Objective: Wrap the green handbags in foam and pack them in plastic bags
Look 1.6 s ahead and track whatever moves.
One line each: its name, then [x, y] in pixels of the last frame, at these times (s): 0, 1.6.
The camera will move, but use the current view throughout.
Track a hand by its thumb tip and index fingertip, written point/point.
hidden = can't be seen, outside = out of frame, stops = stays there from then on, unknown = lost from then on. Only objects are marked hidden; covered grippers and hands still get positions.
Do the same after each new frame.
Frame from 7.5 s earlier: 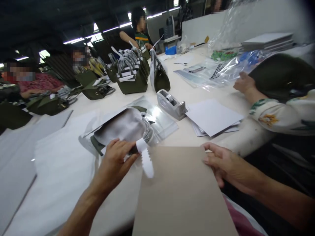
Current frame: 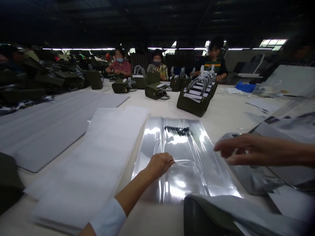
clear plastic bag with black print: [177, 157] [182, 152]
left hand: [174, 162]/[171, 164] [182, 150]/[180, 153]

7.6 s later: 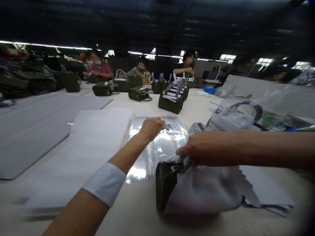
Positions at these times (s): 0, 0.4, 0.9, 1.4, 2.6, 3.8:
foam-wrapped green handbag: [199, 186] [189, 197] [182, 200] [188, 180] [180, 166] hidden
clear plastic bag with black print: [157, 144] [157, 138] [162, 142] [162, 136] stops
left hand: [165, 125]/[162, 128] [163, 134]/[162, 135] [156, 154]/[161, 153] [152, 155]/[151, 158] [183, 148]/[184, 148] [147, 161]/[149, 167]
right hand: [193, 155]/[193, 153] [223, 166]/[212, 168] [225, 207]/[223, 205] [230, 196]/[228, 196] [212, 179]/[204, 176] unknown

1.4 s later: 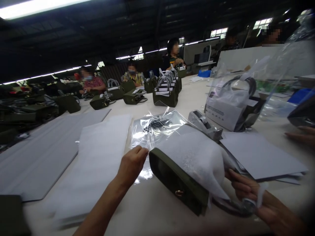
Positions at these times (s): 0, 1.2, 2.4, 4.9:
foam-wrapped green handbag: [190, 169] [179, 158] hidden [162, 145]
left hand: [148, 154]/[149, 157] [176, 141]/[178, 141] [148, 160]/[152, 165] unknown
right hand: [232, 176]/[232, 176] [210, 164]/[204, 162] unknown

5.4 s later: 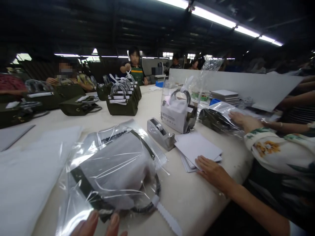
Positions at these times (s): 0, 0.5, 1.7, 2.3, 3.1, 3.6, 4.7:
white and brown cardboard sheet: [198, 148] [195, 151] [193, 158] [194, 158] [195, 164] [195, 162] [197, 159]
right hand: [199, 169]/[195, 161] [206, 180]/[198, 176] [207, 193]/[195, 172] [207, 182]/[197, 173] [186, 157]/[179, 145] [185, 151]/[180, 144] [211, 184]/[195, 168]

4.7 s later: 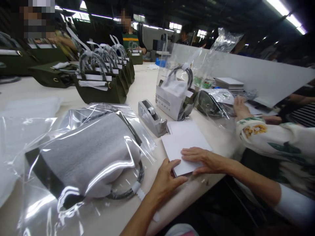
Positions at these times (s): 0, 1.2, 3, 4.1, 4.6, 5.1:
clear plastic bag with black print: [81, 167] [80, 166] [91, 151] stops
white and brown cardboard sheet: [186, 151] outside [91, 140] stops
white and brown cardboard sheet: hidden [197, 163] [189, 144] [192, 142] [192, 142] [205, 138]
left hand: [186, 175]/[181, 159] outside/[24, 231] [150, 207]/[156, 197] [184, 167]/[186, 165] [184, 169]/[187, 164] [191, 167]/[189, 153]
right hand: [195, 176]/[182, 159] outside [198, 170]/[188, 157] [199, 168]/[190, 157] [199, 168]/[190, 156] [220, 150]/[209, 143]

